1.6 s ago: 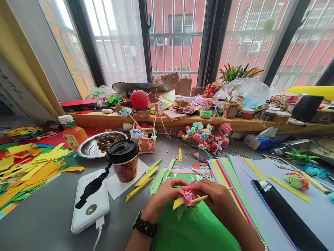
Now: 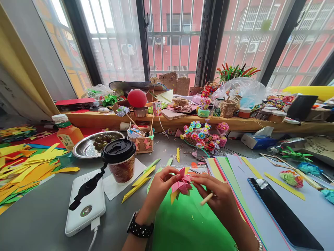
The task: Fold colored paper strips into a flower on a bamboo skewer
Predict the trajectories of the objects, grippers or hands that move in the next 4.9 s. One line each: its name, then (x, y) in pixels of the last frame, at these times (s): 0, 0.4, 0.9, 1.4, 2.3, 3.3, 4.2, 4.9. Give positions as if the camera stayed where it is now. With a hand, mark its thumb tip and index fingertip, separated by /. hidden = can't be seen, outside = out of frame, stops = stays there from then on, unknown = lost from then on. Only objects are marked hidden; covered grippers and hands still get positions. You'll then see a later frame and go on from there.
pink, yellow and green folded paper flower: (182, 183) (187, 179) (191, 179) (193, 176) (187, 178) (184, 173) (188, 175) (192, 177)
bamboo skewer: (213, 193) (209, 184) (210, 185) (212, 184) (210, 191) (197, 180) (200, 184) (220, 188)
left hand: (182, 176)/(181, 178) (184, 179)/(185, 177) (188, 183)/(189, 179) (189, 184)/(189, 186) (193, 189)/(189, 170) (188, 178)/(182, 165) (195, 183)/(188, 169) (189, 185)/(191, 184)
right hand: (197, 185)/(189, 181) (199, 180)/(197, 178) (198, 181)/(198, 183) (202, 179)/(199, 182) (198, 184)/(193, 186) (199, 182)/(197, 184) (195, 184)/(196, 186) (195, 183)/(191, 183)

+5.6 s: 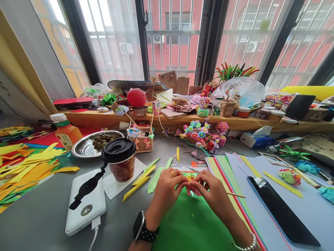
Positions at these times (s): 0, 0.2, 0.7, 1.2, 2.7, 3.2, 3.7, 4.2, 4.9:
bamboo skewer: (215, 190) (217, 194) (220, 195) (219, 196) (203, 187) (203, 185) (203, 185) (203, 185) (201, 187)
left hand: (188, 182)/(191, 183) (191, 184)/(193, 185) (191, 185)/(194, 186) (189, 184)/(190, 185) (178, 168)/(186, 160) (184, 174)/(188, 169) (180, 168)/(191, 170) (179, 168)/(190, 167) (170, 165)/(186, 166)

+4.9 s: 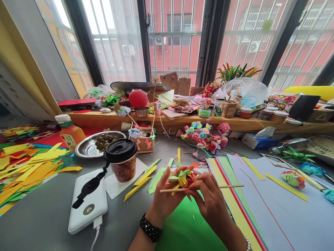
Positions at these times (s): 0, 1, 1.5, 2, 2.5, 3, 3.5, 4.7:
pink, yellow and green folded paper flower: (185, 179) (185, 180) (186, 182) (185, 181) (187, 184) (187, 186) (187, 188) (188, 176)
bamboo skewer: (202, 188) (208, 193) (209, 193) (206, 192) (206, 193) (205, 195) (205, 194) (219, 205)
left hand: (171, 166)/(187, 167) (181, 182)/(186, 168) (181, 178)/(187, 163) (186, 190)/(186, 175) (188, 191)/(188, 177) (188, 194)/(188, 179) (188, 198)/(191, 181) (190, 182)/(187, 170)
right hand: (190, 188)/(189, 190) (191, 189)/(196, 174) (192, 188)/(190, 175) (191, 186)/(190, 176) (193, 186)/(191, 178) (193, 189)/(189, 181) (192, 193)/(192, 190) (210, 167)/(210, 159)

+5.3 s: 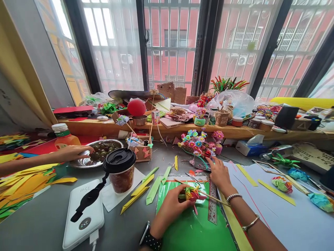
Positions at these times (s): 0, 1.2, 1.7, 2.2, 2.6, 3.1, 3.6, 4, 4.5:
pink, yellow and green folded paper flower: (192, 195) (192, 197) (193, 196) (193, 196) (191, 195) (184, 182) (180, 179) (182, 173) (182, 179)
black-handled scissors: (201, 166) (192, 161) (201, 157) (207, 150) (233, 155) (241, 176) (235, 179) stops
left hand: (196, 202)/(193, 189) (195, 204)/(193, 190) (196, 205)/(193, 190) (196, 204)/(193, 190) (194, 201)/(191, 187) (187, 189)/(185, 174) (182, 184)/(175, 172) (180, 181)/(176, 173) (178, 177)/(175, 180)
right hand: (214, 170)/(207, 159) (196, 164)/(197, 162) (198, 148)/(197, 151) (208, 137)/(206, 139) (230, 144)/(230, 144) (223, 170)/(219, 172) (192, 179)/(189, 175) (192, 174)/(189, 176) (195, 175)/(192, 181)

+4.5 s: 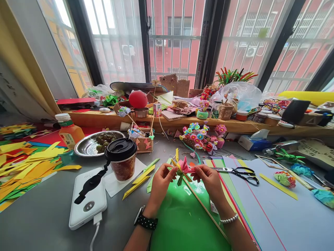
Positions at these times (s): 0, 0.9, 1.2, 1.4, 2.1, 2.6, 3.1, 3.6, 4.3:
pink, yellow and green folded paper flower: (182, 169) (187, 172) (186, 173) (187, 173) (186, 175) (187, 173) (186, 172) (187, 174) (187, 177)
left hand: (178, 168)/(175, 171) (191, 185)/(187, 167) (184, 179)/(189, 175) (185, 178)/(188, 172) (184, 176)/(182, 170) (184, 176)/(186, 172) (182, 175)/(188, 169) (183, 176)/(185, 172) (184, 179)/(184, 176)
right hand: (195, 166)/(192, 172) (192, 172)/(189, 169) (189, 177)/(185, 171) (189, 179)/(185, 171) (192, 175)/(187, 170) (194, 174)/(190, 170) (190, 178)/(186, 172) (191, 179)/(187, 174) (190, 180)/(189, 177)

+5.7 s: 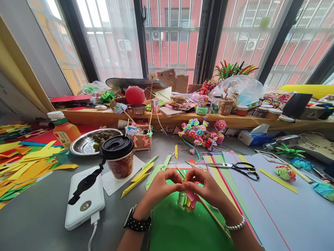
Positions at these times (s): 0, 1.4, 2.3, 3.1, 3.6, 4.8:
pink, yellow and green folded paper flower: (187, 196) (187, 192) (188, 192) (187, 193) (188, 194) (186, 189)
left hand: (187, 186)/(183, 186) (187, 183)/(184, 181) (189, 181)/(184, 181) (188, 182)/(184, 180) (187, 182)/(185, 181) (185, 179)/(183, 179)
right hand: (184, 184)/(187, 184) (187, 181)/(189, 181) (188, 179)/(190, 179) stops

